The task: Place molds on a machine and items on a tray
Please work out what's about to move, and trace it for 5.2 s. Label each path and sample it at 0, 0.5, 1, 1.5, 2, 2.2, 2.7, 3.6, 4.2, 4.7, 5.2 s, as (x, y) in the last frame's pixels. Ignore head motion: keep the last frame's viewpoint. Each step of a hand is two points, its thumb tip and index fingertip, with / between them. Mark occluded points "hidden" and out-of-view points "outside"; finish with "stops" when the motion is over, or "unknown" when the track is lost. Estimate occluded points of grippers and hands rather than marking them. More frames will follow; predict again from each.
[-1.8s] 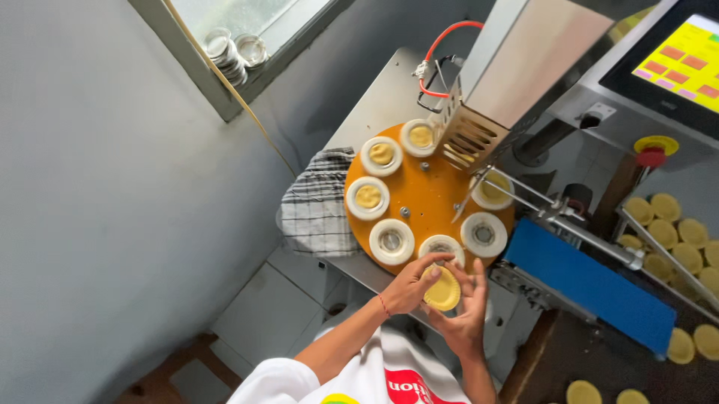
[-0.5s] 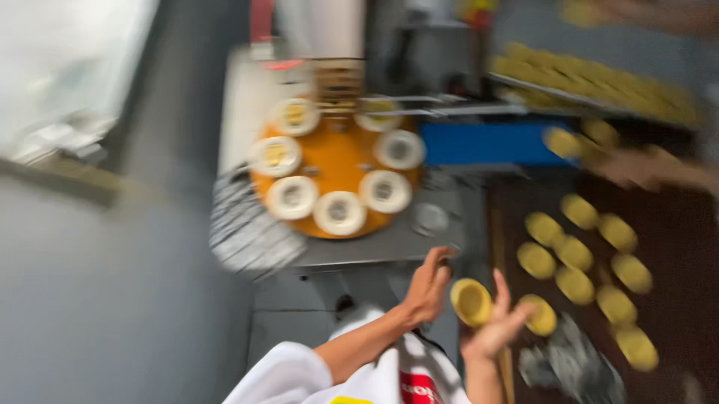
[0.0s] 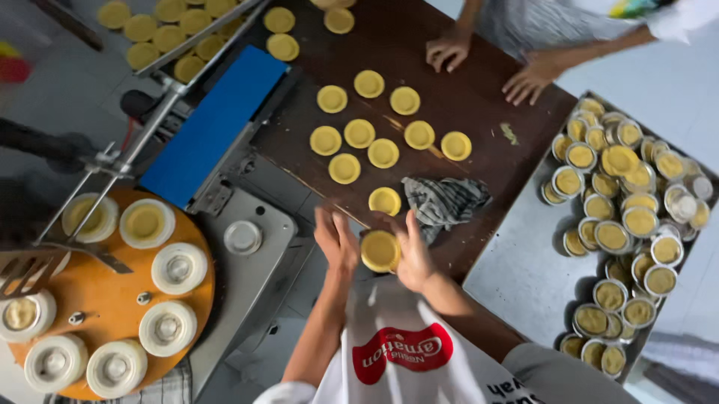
yellow pressed tart shell: (380, 250) (423, 180) (441, 190) stops
yellow pressed tart shell: (88, 217) (88, 217) (88, 217) (88, 217) (88, 217) (88, 217) (173, 167) outside outside (284, 376) (395, 261)
left hand: (338, 218)/(350, 211) (403, 225)/(393, 215) (340, 246)/(328, 241) (226, 329)/(208, 304) (186, 320)/(187, 284) (185, 301)/(190, 269) (212, 268)/(208, 256) (130, 403)/(159, 357) outside/(216, 388) (267, 389)/(289, 332) (339, 227)/(345, 216)
right hand: (415, 209)/(376, 209) (410, 167)/(421, 158) (405, 195)/(419, 163) (212, 205)/(211, 159) (188, 195)/(208, 143) (183, 174)/(217, 126) (221, 179)/(224, 136) (162, 300)/(139, 307) (243, 321)/(221, 304) (339, 315)/(304, 292) (405, 229)/(387, 240)

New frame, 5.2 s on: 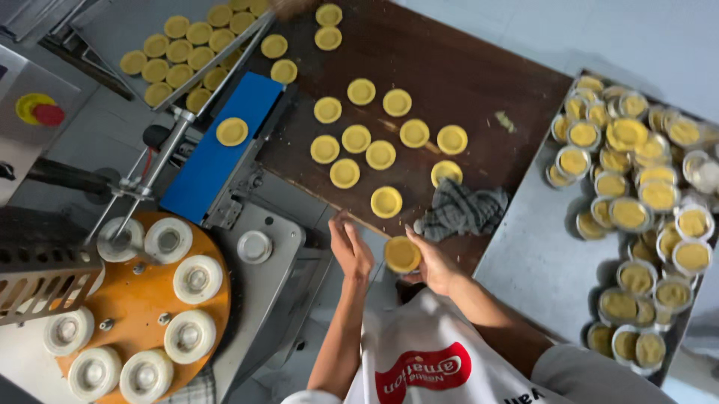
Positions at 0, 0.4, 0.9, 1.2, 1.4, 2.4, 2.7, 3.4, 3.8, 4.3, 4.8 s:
yellow pressed tart shell: (402, 254) (409, 185) stops
left hand: (344, 225)/(349, 215) (364, 267)/(360, 265) (309, 294)/(308, 296) (261, 295)/(262, 299) (218, 296)/(220, 300) (219, 365)/(225, 367) (235, 345)/(239, 346) (175, 380)/(171, 381) (136, 379)/(118, 376) outside (144, 384)/(103, 388)
right hand: (411, 223)/(396, 237) (413, 184)/(418, 180) (333, 214)/(332, 188) (281, 244)/(276, 222) (253, 282)/(245, 265) (213, 343)/(200, 338) (229, 322)/(219, 314) (185, 362)/(177, 347) (165, 363)/(158, 358) (175, 324)/(180, 322) (167, 330)/(174, 329)

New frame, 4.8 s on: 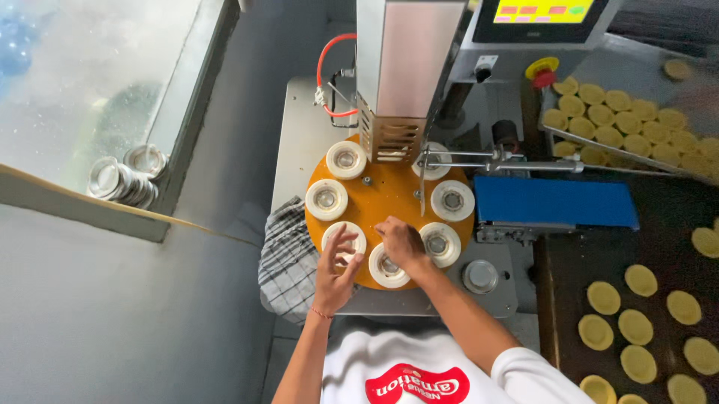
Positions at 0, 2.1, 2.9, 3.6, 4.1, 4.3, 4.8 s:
left hand: (363, 253)/(346, 221) (275, 250)/(282, 223) (411, 344)/(416, 304) outside outside outside outside
right hand: (378, 230)/(377, 233) (358, 214)/(350, 203) outside outside outside outside outside

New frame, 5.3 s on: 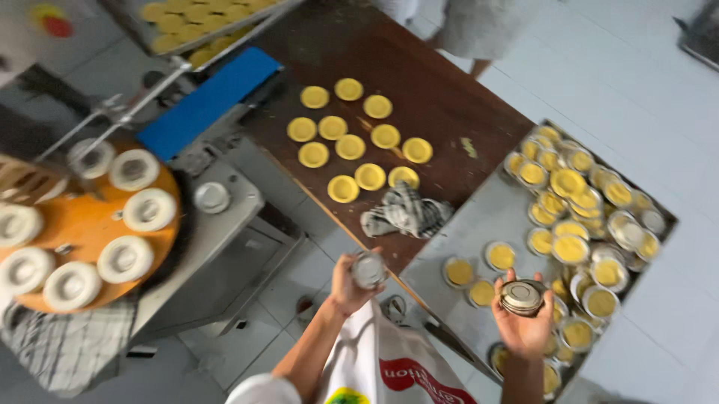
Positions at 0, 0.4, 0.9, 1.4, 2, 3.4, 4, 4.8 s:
small stack of metal molds with dough: (367, 269) (118, 320) outside outside (2, 266) outside outside (7, 225)
stack of metal molds with dough: (522, 297) (309, 263) (222, 290) (200, 239) (203, 214) (203, 224) (210, 222) (223, 221)
left hand: (359, 260)/(377, 251) (140, 302)/(138, 297) (72, 268)/(43, 266) (39, 231)/(5, 227) (60, 258)/(25, 256) (55, 259)/(5, 256) (1, 249)/outside (51, 221)/outside
right hand: (544, 288)/(535, 275) (313, 240)/(301, 231) (222, 274)/(217, 265) (195, 230)/(196, 215) (198, 215)/(201, 193) (195, 220)/(201, 203) (203, 219)/(209, 202) (213, 222)/(222, 202)

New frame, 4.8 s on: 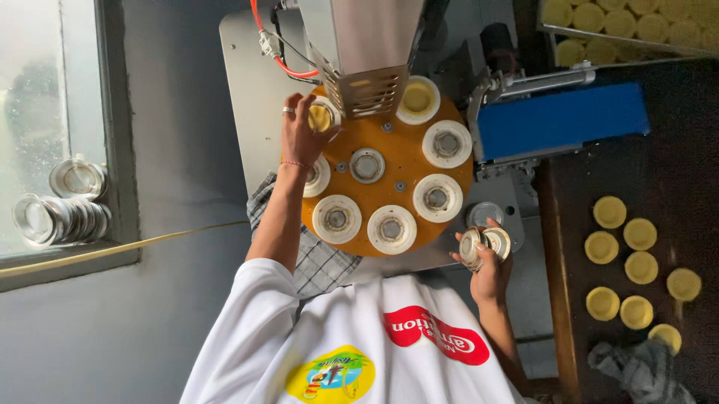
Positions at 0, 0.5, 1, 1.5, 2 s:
small stack of metal molds with dough: (320, 116) (311, 166) (306, 182) (304, 170) (302, 171)
stack of metal molds with dough: (482, 246) (427, 223) (419, 234) (379, 224) (391, 228)
left hand: (340, 127)/(313, 98) (321, 177)/(310, 145) (345, 214)/(317, 166) (320, 197)/(319, 174) (349, 226)/(341, 198)
right hand: (478, 244)/(488, 222) (399, 232)/(426, 199) (392, 247)/(411, 214) (357, 232)/(367, 202) (381, 237)/(384, 207)

